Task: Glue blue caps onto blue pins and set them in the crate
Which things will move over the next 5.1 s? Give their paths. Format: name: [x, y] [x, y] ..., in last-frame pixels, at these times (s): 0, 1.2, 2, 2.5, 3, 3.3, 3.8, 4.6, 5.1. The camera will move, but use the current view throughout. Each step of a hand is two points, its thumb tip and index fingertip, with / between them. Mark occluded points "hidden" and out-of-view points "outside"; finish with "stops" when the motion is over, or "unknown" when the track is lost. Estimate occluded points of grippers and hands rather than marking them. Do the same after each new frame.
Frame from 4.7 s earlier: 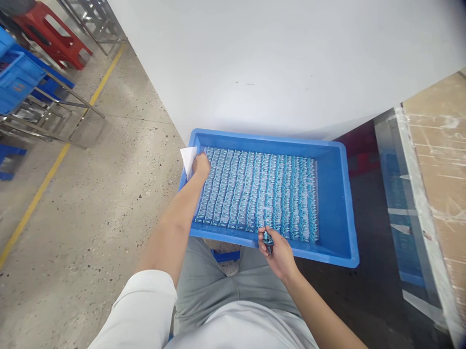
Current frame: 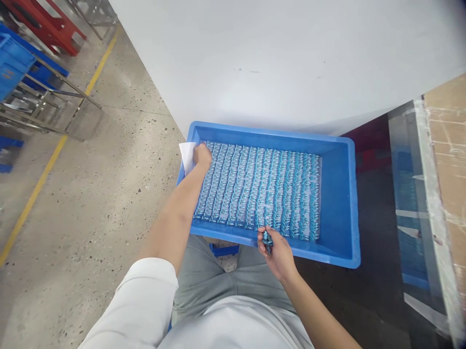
left hand: [207, 149]/[207, 149] [205, 151]/[206, 146] [205, 155]/[206, 151] [204, 155]/[206, 153] [202, 154]/[205, 151] [199, 166]/[205, 163] [201, 165]/[204, 162] [201, 164]/[203, 162] [204, 160]/[204, 157]

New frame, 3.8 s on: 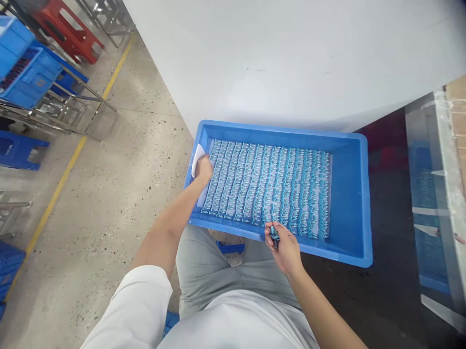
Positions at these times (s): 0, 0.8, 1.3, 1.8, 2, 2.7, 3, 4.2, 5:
left hand: [209, 162]/[212, 160] [209, 161]/[211, 160] [211, 157]/[211, 154] [210, 156]/[212, 153] [211, 155]/[212, 152] [211, 153]/[212, 151] [210, 154]/[211, 149] [209, 161]/[211, 159] [210, 162]/[210, 158]

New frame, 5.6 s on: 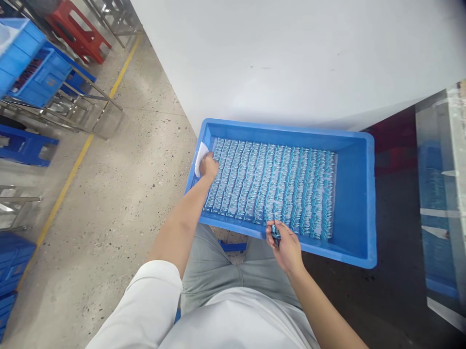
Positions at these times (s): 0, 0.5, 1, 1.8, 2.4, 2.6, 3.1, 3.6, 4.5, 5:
handful of blue capped pins: [275, 234] [276, 234] [275, 233] [276, 232] [209, 246] [210, 259] [192, 281] [187, 252] [245, 233] [270, 224]
left hand: [213, 160]/[214, 154] [213, 161]/[214, 155] [214, 160]/[215, 155] [214, 163]/[214, 155] [207, 226]/[222, 218] [198, 240]/[210, 231] [188, 265]/[194, 258] [184, 238]/[186, 237] unknown
right hand: [275, 221]/[269, 224] [274, 221]/[269, 224] [274, 221]/[269, 224] [274, 217]/[268, 221] [216, 252]/[204, 243] [232, 281]/[214, 264] [205, 292]/[192, 275] [191, 267]/[195, 254] unknown

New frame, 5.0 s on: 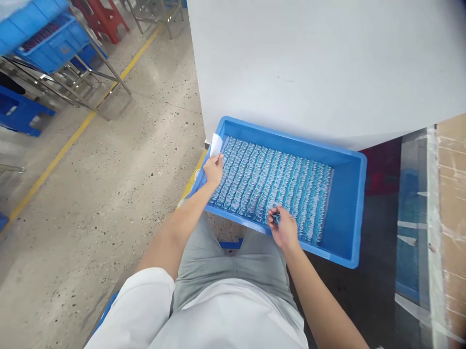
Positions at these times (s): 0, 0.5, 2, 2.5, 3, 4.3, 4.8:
handful of blue capped pins: [276, 218] [289, 232] [289, 233] [288, 233] [288, 233] [223, 195] [213, 196]
right hand: [276, 204]/[275, 211] [292, 219]/[287, 227] [292, 220]/[284, 228] [292, 221]/[284, 229] [292, 221]/[284, 228] [233, 198]/[231, 188] [216, 203]/[211, 201]

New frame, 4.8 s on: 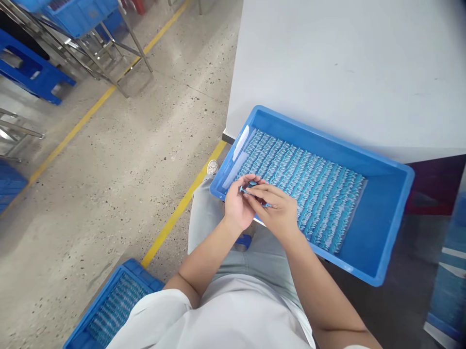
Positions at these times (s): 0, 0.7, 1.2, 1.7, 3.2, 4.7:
handful of blue capped pins: [245, 188] [228, 191] [207, 184] [200, 190] [199, 191] [220, 189]
blue capped pin: hidden [242, 184] [245, 158] [244, 155] [245, 155] hidden
left hand: [245, 178]/[253, 177] [240, 183]/[242, 177] [207, 173]/[209, 171] [201, 180]/[203, 180] [201, 182]/[203, 181] [223, 178]/[227, 173]
right hand: [250, 196]/[245, 192] [248, 190]/[244, 185] [246, 160]/[247, 158] [245, 155]/[246, 154] [246, 156]/[249, 154] [231, 178]/[229, 177]

